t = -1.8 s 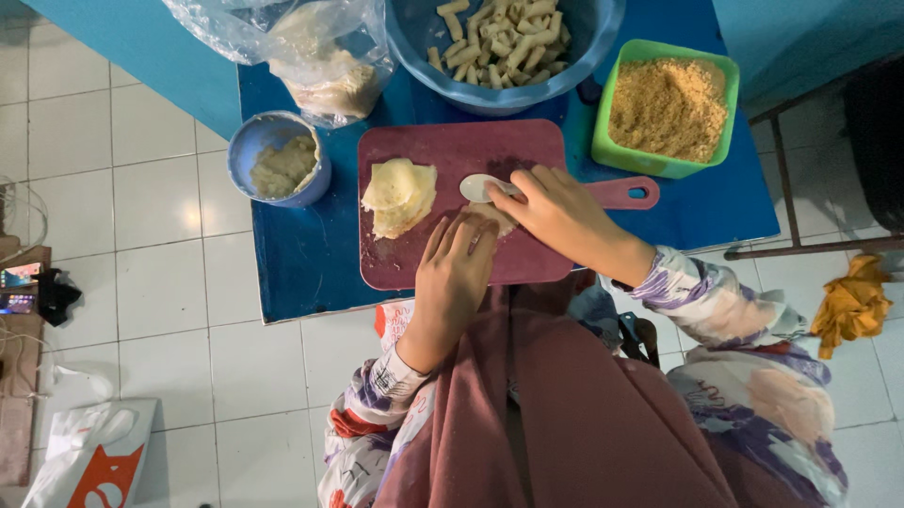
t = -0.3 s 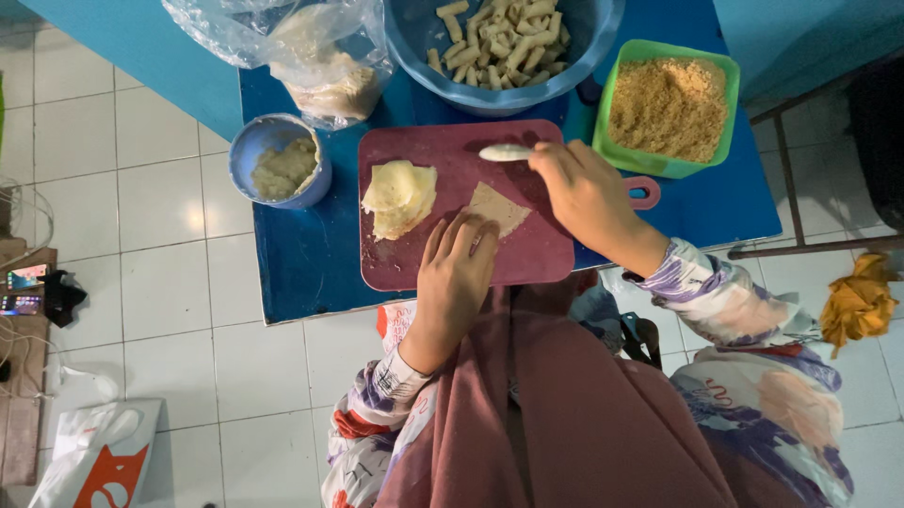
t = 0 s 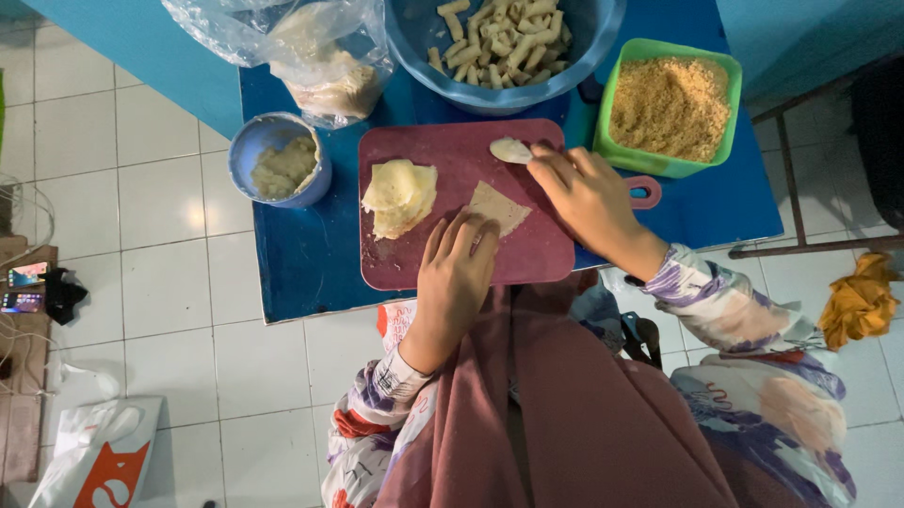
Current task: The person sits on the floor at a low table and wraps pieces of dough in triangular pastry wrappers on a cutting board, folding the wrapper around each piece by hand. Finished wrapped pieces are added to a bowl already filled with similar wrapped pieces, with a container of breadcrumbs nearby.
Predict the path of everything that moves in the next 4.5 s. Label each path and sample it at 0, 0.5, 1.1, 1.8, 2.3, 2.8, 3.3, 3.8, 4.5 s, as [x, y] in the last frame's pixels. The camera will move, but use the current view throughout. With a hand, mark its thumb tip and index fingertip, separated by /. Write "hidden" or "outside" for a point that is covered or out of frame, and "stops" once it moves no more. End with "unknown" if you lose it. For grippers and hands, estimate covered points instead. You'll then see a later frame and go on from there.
left hand: [490, 243]/[492, 224] [489, 247]/[488, 224] [459, 234]/[440, 220] [472, 237]/[458, 237] [490, 235]/[463, 220] [487, 237]/[466, 216] [488, 227]/[473, 217] [493, 232]/[494, 218] [492, 235]/[480, 227]
right hand: [543, 178]/[535, 157] [628, 127]/[632, 107] [630, 103]/[637, 112] [501, 229]/[498, 213] [499, 224]/[496, 210] [501, 234]/[493, 218] [503, 220]/[514, 206] [515, 218]/[524, 203] [514, 230]/[507, 220]

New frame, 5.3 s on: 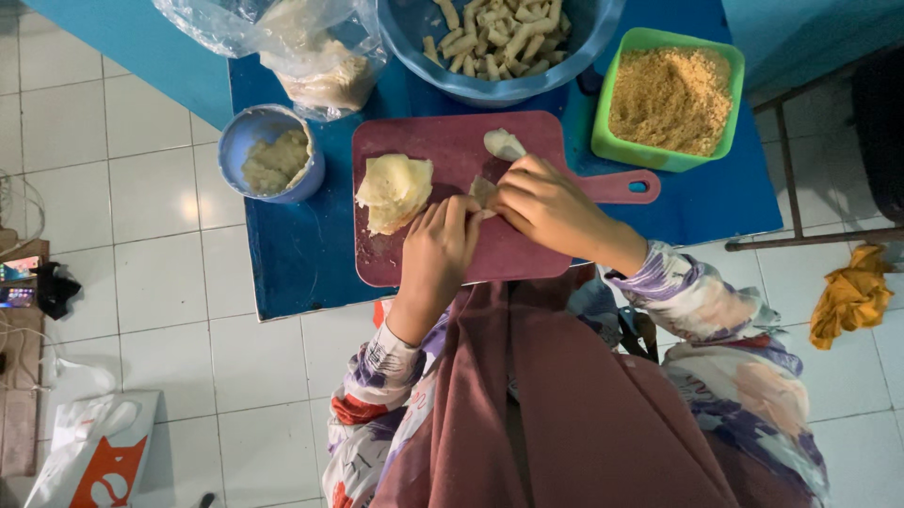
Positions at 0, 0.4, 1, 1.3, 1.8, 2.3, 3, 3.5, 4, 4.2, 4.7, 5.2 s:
white plastic spoon: [516, 151] [516, 151] [516, 151] [516, 151] [516, 151] [516, 151] [516, 151] [516, 151] [516, 151] [516, 151] [504, 158] [498, 158]
triangular pastry wrapper: [483, 199] [480, 191] [479, 195] [480, 194] [478, 194] [474, 185] [448, 152] hidden hidden hidden hidden hidden
triangular pastry wrapper: [394, 188] [394, 188] [394, 188] [394, 188] [394, 188] [394, 188] [412, 175] [426, 173] [470, 173] [486, 176] [492, 190] [492, 190]
left hand: [480, 217]/[471, 212] [480, 207]/[473, 203] [481, 219]/[475, 211] [476, 204]/[473, 201] [475, 215]/[470, 185] [463, 218]/[466, 185] [425, 192]/[398, 160] [416, 178]/[407, 175] [458, 176]/[456, 160] [486, 189]/[485, 180] [498, 222]/[498, 204] [494, 225]/[497, 200]
right hand: [497, 215]/[494, 203] [493, 207]/[493, 194] [501, 224]/[497, 206] [498, 209]/[500, 200] [499, 215]/[492, 198] [494, 200]/[485, 184] [468, 161]/[460, 142] [453, 203]/[454, 162] [487, 174]/[487, 154] [514, 167]/[500, 149] [514, 173]/[527, 156] [521, 180]/[497, 164]

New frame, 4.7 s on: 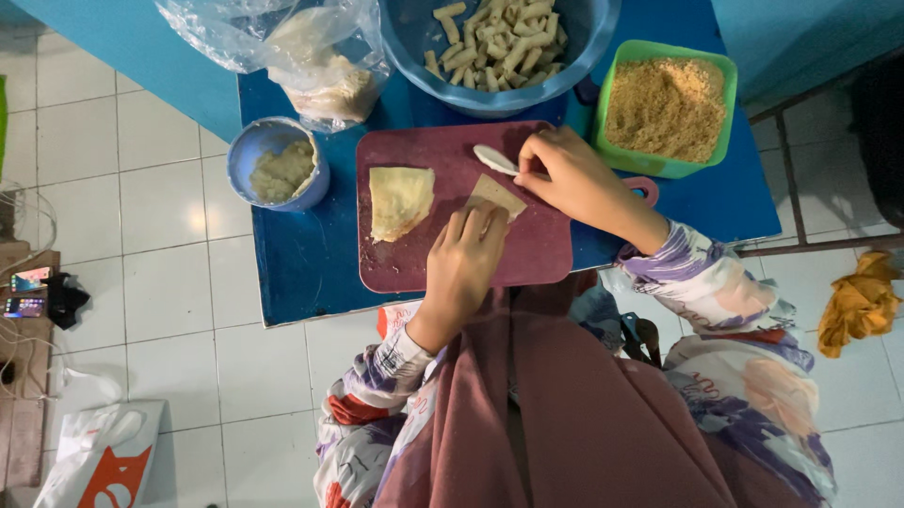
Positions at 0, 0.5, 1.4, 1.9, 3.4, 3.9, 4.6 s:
triangular pastry wrapper: [496, 199] [496, 199] [496, 196] [495, 200] [470, 204] [474, 205] [483, 200]
left hand: [501, 230]/[501, 213] [498, 233]/[501, 209] [495, 237]/[500, 212] [496, 236]/[499, 211] [480, 228]/[452, 191] [473, 218]/[450, 190] [480, 221]/[476, 211]
right hand: [518, 182]/[530, 166] [524, 189]/[501, 173] [526, 186]/[506, 169] [537, 192]/[527, 180] [480, 224]/[476, 210] [486, 215]/[490, 202] [499, 208]/[508, 190]

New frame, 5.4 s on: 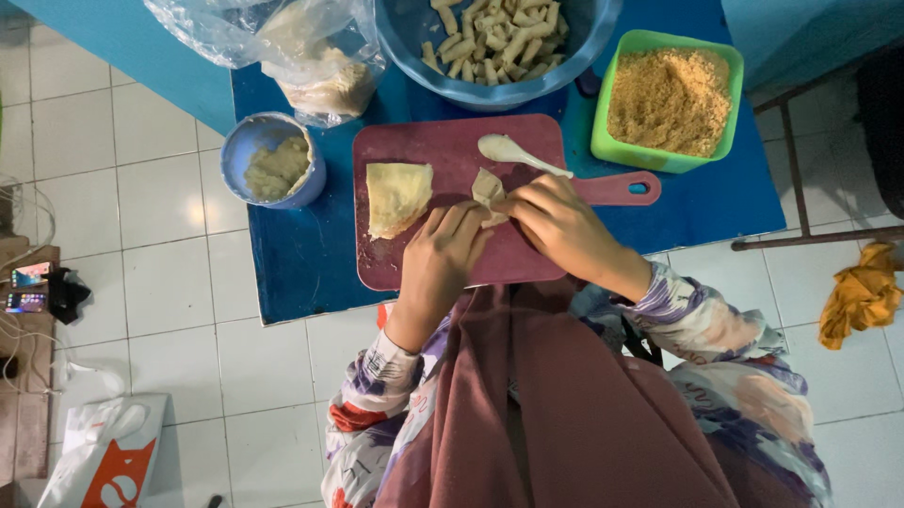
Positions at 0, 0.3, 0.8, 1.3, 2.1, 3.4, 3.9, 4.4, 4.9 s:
triangular pastry wrapper: [489, 199] [489, 192] [490, 187] [489, 183] [487, 183] [484, 180] [491, 182] [508, 81] hidden
triangular pastry wrapper: [397, 195] [397, 195] [397, 195] [397, 195] [397, 195] [397, 195] [397, 195] [412, 193] [400, 165]
left hand: [489, 229]/[486, 217] [482, 216]/[478, 210] [484, 196]/[478, 189] [489, 199]/[483, 198] [482, 196]/[478, 188] [409, 195]/[400, 157] [417, 204]/[409, 189] [398, 190]/[392, 188] [376, 159]/[372, 161]
right hand: [517, 222]/[497, 206] [503, 229]/[502, 205] [506, 212]/[500, 195] [506, 205]/[504, 185] [503, 199]/[499, 178] [502, 188]/[488, 163] [508, 184]/[506, 168] [526, 109]/[535, 94] [459, 219]/[427, 196]

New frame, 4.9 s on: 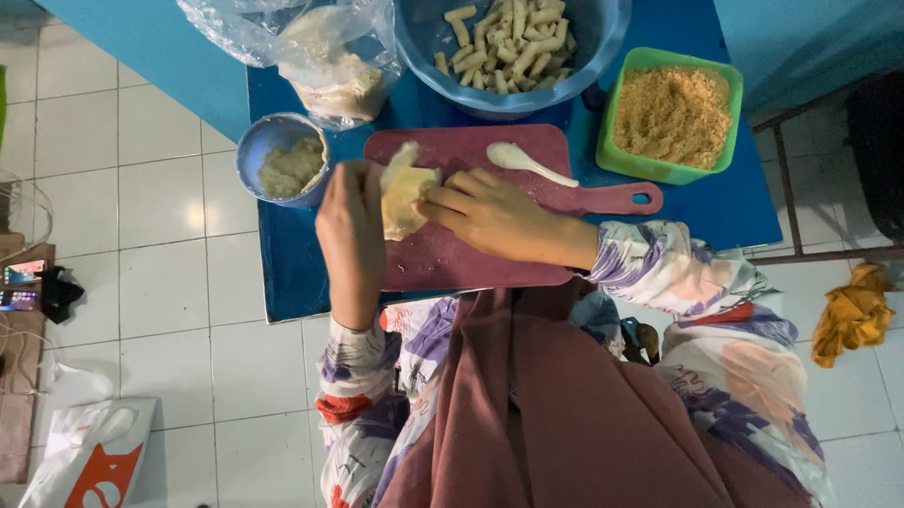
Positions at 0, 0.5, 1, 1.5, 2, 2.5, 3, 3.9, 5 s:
white plastic spoon: [525, 162] [525, 162] [525, 162] [525, 162] [525, 162] [525, 162] [525, 162] [486, 165] [479, 160]
triangular pastry wrapper: [398, 169] [451, 162] [488, 178] [482, 166] [505, 160] [529, 216] [479, 206] stops
triangular pastry wrapper: hidden hidden hidden [465, 155] [413, 159] [368, 184] [336, 193] stops
left hand: [373, 167]/[369, 169] [429, 155]/[430, 152] [474, 182]/[469, 163] [477, 192]/[477, 177] [360, 162]/[367, 161] [439, 213]/[421, 174] [460, 209]/[448, 175] [497, 246]/[506, 211] [491, 250]/[504, 215]
right hand: [454, 227]/[422, 204] [503, 168]/[492, 156] [496, 178]/[497, 167] [489, 191]/[497, 165] [542, 149]/[550, 150] [516, 182]/[534, 190] [505, 194]/[518, 188] [519, 188]/[505, 171] [513, 188]/[493, 170]

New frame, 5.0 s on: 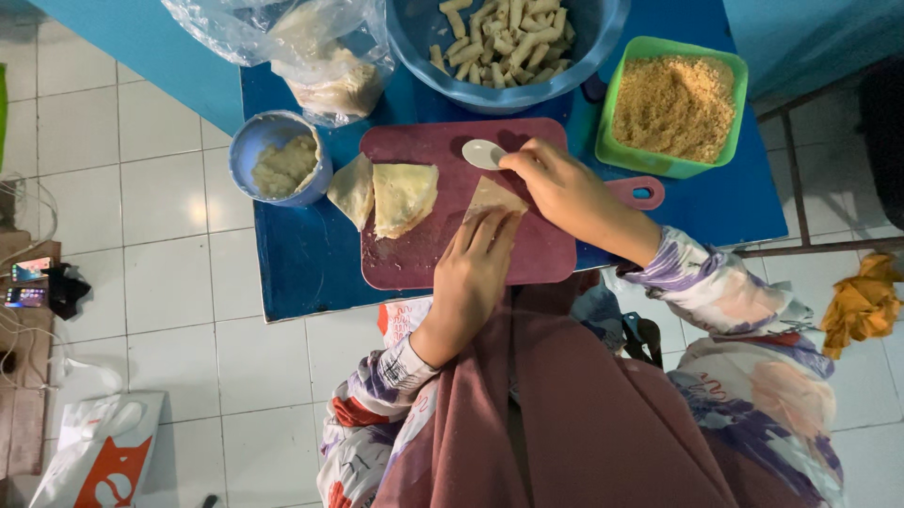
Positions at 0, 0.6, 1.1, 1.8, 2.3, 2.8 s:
white plastic spoon: [493, 157] [496, 158] [518, 151] stops
triangular pastry wrapper: [494, 200] [494, 197] [494, 200] [486, 210] [486, 210] [477, 207]
left hand: [502, 246]/[516, 211] [503, 246]/[514, 210] [502, 246]/[510, 215] [468, 230]/[457, 225] [482, 232]/[456, 209] [479, 222]/[453, 198]
right hand: [524, 184]/[504, 166] [519, 177]/[510, 166] [556, 167]/[552, 158] [629, 108]/[635, 113] [495, 202]/[500, 197] [489, 222]/[489, 205]

